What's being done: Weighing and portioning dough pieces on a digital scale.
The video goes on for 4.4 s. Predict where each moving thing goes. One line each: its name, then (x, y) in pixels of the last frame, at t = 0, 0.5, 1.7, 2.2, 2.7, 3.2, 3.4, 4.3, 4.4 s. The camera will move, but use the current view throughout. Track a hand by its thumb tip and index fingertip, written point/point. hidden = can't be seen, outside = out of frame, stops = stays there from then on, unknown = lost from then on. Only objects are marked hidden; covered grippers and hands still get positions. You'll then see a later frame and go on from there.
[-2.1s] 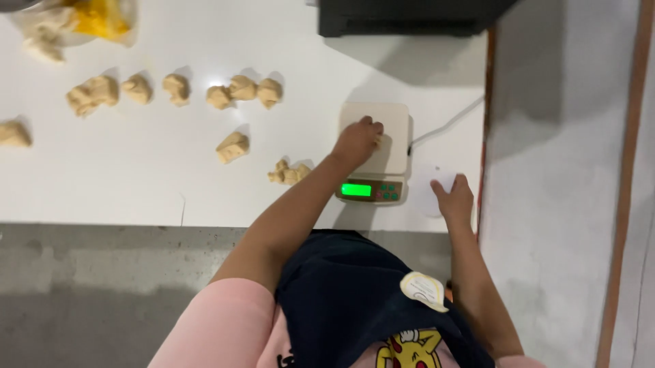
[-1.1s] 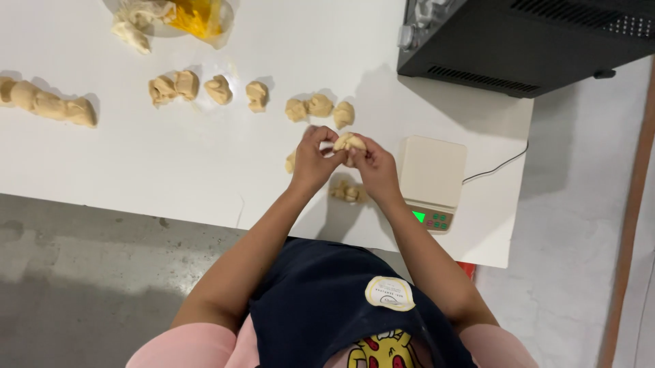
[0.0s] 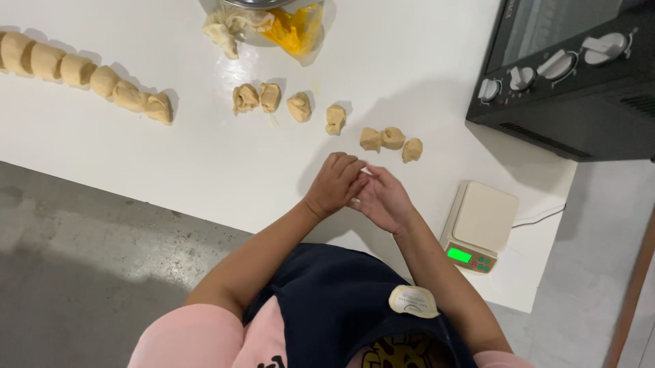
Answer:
rounded dough portion: (287, 125) (208, 98) (268, 94) stops
lumpy clump of dough scraps: (410, 211) (410, 211) (438, 223) (498, 220) (510, 205) stops
small dough scrap: hidden hidden hidden (393, 208) (377, 203) (438, 205) (468, 208) (446, 204) (440, 202)
left hand: (363, 181)/(364, 162) (202, 86)/(191, 90) (369, 187)/(378, 175) (384, 211)/(386, 206) (370, 209)/(378, 200) (445, 201)/(447, 191) (475, 202)/(466, 190) (435, 208)/(439, 194) (427, 203)/(430, 192)
right hand: (375, 167)/(353, 172) (424, 196)/(404, 195) (405, 237)/(421, 213) (451, 218)/(456, 207) (467, 225)/(483, 191) (472, 221)/(474, 193) (469, 219)/(470, 200) (480, 214)/(477, 209) (478, 212)/(477, 209)

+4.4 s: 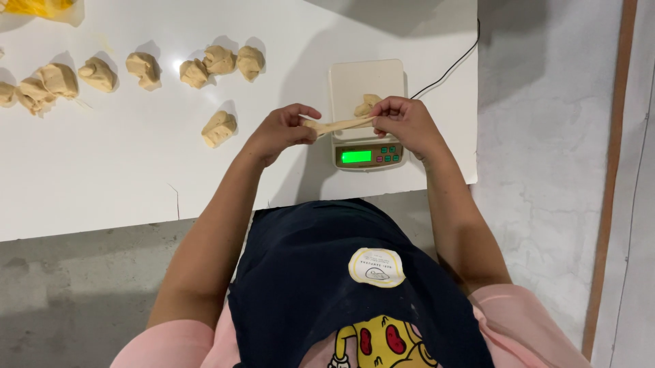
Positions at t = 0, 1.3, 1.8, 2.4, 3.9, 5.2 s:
small dough scrap: (330, 127) hidden hidden (269, 146) stops
left hand: (313, 135)/(318, 120) (272, 147)/(271, 123) (298, 135)/(298, 118) (354, 92)/(352, 89) (270, 145)/(261, 119) (347, 110)/(345, 103)
right hand: (374, 121)/(373, 118) (438, 101)/(432, 84) (391, 115)/(383, 94) (358, 108)/(359, 89) (432, 112)/(431, 105) (355, 119)/(356, 107)

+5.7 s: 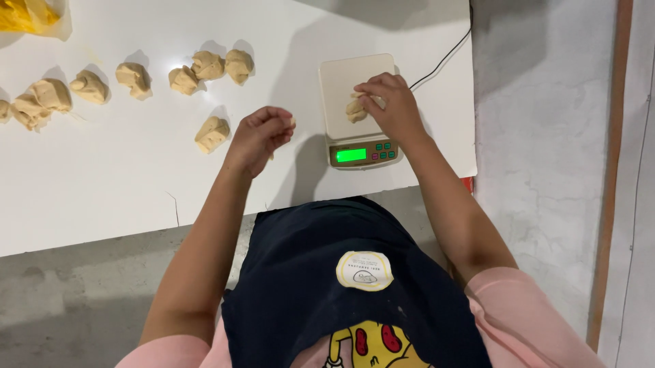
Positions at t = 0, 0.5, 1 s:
left hand: (285, 119)/(288, 117) (269, 155)/(272, 152) (263, 149)/(261, 143)
right hand: (363, 100)/(358, 90) (398, 98)/(397, 60) (423, 94)/(424, 66)

